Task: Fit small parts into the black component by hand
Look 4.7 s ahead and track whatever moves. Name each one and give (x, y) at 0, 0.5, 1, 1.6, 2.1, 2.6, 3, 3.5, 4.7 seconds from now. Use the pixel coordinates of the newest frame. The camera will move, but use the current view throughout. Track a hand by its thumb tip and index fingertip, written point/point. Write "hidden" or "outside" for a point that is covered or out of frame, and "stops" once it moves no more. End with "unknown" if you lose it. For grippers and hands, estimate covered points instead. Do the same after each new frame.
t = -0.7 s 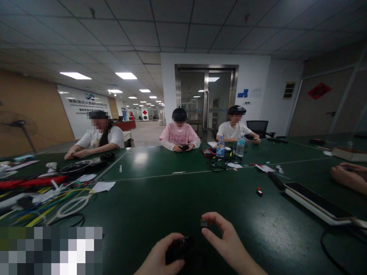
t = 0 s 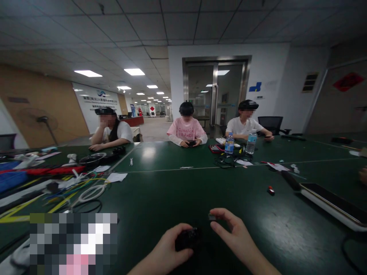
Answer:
small silver metal part: (212, 218) (195, 242) (196, 239) (195, 241) (194, 239) (193, 240) (194, 237) stops
left hand: (189, 257)/(195, 233) (191, 255)/(195, 232) (191, 255)/(194, 233) (192, 254)/(195, 232) (190, 254)/(194, 231) (187, 253)/(191, 230) (191, 251)/(194, 228) (189, 244)/(192, 231) (191, 250)/(193, 233)
right hand: (211, 222)/(208, 214) (199, 245)/(193, 237) (198, 244)/(193, 237) (198, 247)/(193, 239) (203, 253)/(192, 231) (200, 250)/(191, 230) (199, 247)/(191, 227) (198, 246)/(193, 230) (199, 226)/(199, 220)

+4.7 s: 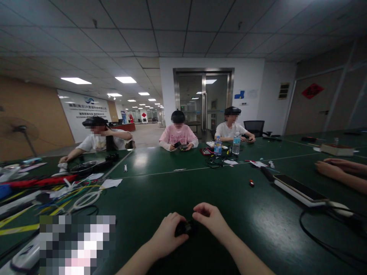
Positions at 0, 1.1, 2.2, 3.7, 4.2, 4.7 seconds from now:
small silver metal part: (189, 227) (188, 227) (206, 207) (210, 199) stops
left hand: (185, 238)/(187, 225) (184, 238)/(188, 224) (186, 236)/(188, 218) stops
right hand: (192, 216)/(192, 212) (196, 233)/(192, 219) (205, 211)/(203, 204) (211, 201)/(210, 196) stops

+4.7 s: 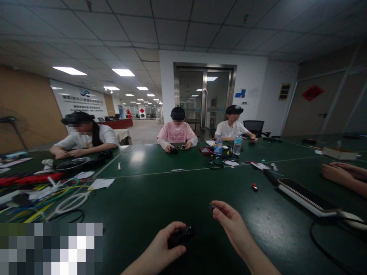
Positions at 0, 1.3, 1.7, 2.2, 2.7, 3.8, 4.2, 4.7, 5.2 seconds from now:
small silver metal part: (212, 207) (211, 208) (204, 217) (188, 240) stops
right hand: (214, 210)/(211, 203) (212, 212)/(210, 205) (202, 222)/(201, 216) (191, 246)/(187, 238) (192, 246)/(187, 234) (193, 250)/(187, 235) stops

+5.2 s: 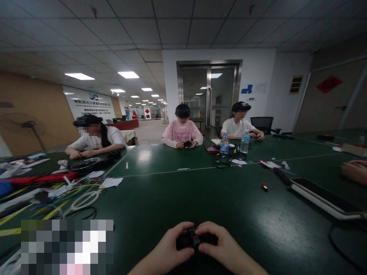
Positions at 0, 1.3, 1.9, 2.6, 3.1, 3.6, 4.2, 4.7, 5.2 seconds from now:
small silver metal part: (196, 240) (196, 241) (195, 240) (194, 238) (195, 241) (195, 241) (200, 231) (214, 213) (223, 206)
right hand: (201, 250)/(194, 236) (200, 250)/(194, 238) (201, 250)/(194, 235) (198, 248)/(193, 235) (198, 247)/(193, 238) (199, 246)/(194, 239) (202, 235)/(198, 227) (214, 218)/(211, 209) (223, 208)/(220, 200)

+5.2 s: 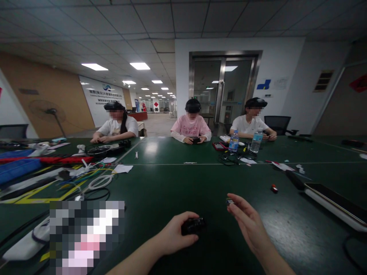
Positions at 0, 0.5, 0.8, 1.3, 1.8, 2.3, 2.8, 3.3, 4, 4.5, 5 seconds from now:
small silver metal part: (230, 202) (226, 204) (220, 207) (209, 219) (203, 227) (202, 229) stops
right hand: (230, 204)/(227, 196) (226, 207)/(224, 199) (219, 211)/(218, 203) (209, 224)/(206, 216) (204, 232)/(201, 224) (204, 236)/(199, 226) stops

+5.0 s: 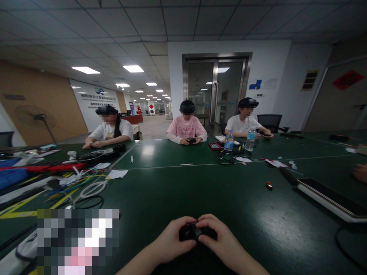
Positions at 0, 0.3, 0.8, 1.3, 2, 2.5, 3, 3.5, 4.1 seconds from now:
small silver metal part: (198, 232) (198, 232) (198, 232) (198, 233) (197, 229) (197, 231) (197, 233) (198, 232) (206, 221)
right hand: (202, 238)/(195, 230) (202, 238)/(195, 230) (202, 238)/(195, 230) (201, 240)/(195, 229) (203, 241)/(195, 230) (203, 239)/(196, 226) (200, 237)/(196, 229) (201, 240)/(196, 232) (205, 225)/(202, 219)

